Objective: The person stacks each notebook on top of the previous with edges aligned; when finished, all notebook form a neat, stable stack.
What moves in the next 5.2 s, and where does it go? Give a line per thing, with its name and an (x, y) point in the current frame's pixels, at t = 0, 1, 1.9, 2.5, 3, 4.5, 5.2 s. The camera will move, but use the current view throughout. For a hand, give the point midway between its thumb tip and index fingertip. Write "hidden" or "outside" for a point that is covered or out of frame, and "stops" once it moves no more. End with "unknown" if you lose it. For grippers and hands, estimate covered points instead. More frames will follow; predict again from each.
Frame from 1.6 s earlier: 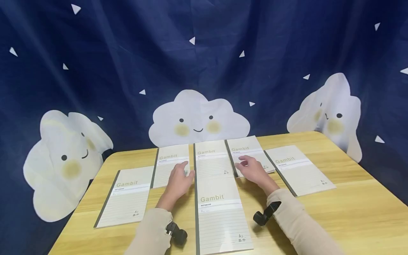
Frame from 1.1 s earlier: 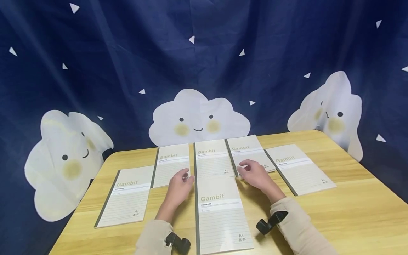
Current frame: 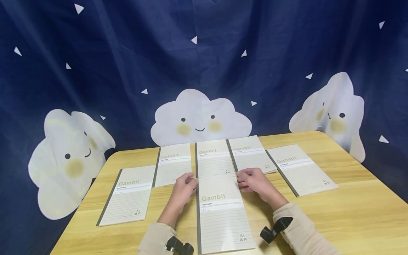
white Gambit notebook: (222, 211) (223, 210) (223, 207) (222, 200) (222, 196) (220, 183) (219, 175)

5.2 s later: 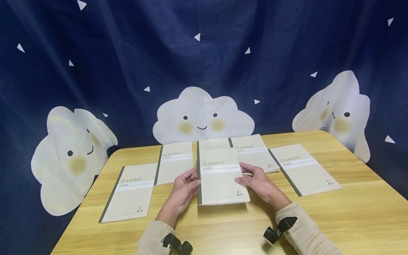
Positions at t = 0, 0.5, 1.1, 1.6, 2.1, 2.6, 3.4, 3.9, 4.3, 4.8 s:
white Gambit notebook: (221, 174) (221, 171) (219, 172) (220, 164) (218, 159) stops
left hand: (198, 176) (197, 176) (197, 177) (199, 173) (199, 167) (203, 168) (204, 169) (204, 164) stops
right hand: (236, 173) (235, 173) (234, 171) (235, 165) (231, 160) (229, 160) (228, 159) (229, 160) (228, 161) (229, 166)

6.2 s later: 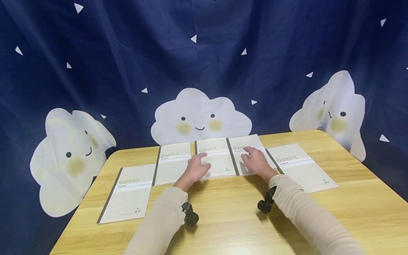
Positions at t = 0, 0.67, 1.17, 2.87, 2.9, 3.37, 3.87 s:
left hand: (207, 159) (240, 169) (267, 179) (293, 183) stops
right hand: (243, 151) (270, 150) (296, 154) unknown

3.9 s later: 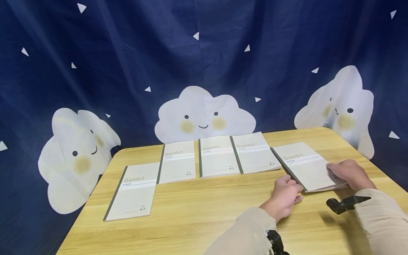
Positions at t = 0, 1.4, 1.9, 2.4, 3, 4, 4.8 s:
white Gambit notebook: (306, 166) (306, 163) (305, 157) (293, 148) (269, 145) (227, 145) (218, 153)
left hand: (297, 183) (297, 180) (291, 175) (276, 167) (248, 162) (207, 162) (200, 167)

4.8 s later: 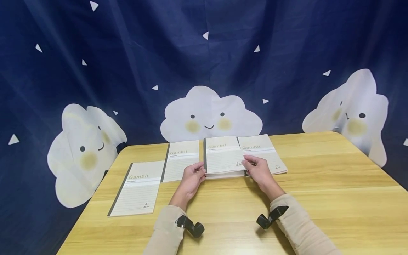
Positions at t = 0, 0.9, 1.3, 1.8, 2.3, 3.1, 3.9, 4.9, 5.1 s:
left hand: (204, 167) (203, 170) (203, 171) (204, 173) (204, 171) (207, 171) (221, 162) (253, 158) (255, 158)
right hand: (243, 159) (241, 164) (240, 165) (241, 167) (240, 167) (246, 164) (264, 156) (283, 156) (283, 157)

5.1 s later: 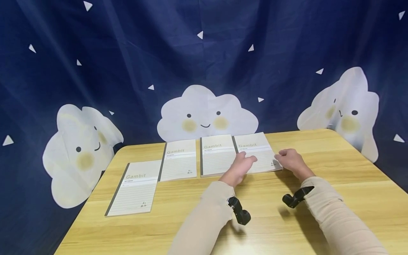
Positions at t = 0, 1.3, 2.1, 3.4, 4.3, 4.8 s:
white Gambit notebook: (256, 152) (261, 152) (262, 153) (263, 151) (257, 148) (246, 147)
left hand: (250, 156) (251, 158) (249, 158) (249, 159) (239, 157) (228, 157)
right hand: (278, 155) (283, 160) (285, 160) (285, 158) (277, 153) (265, 153)

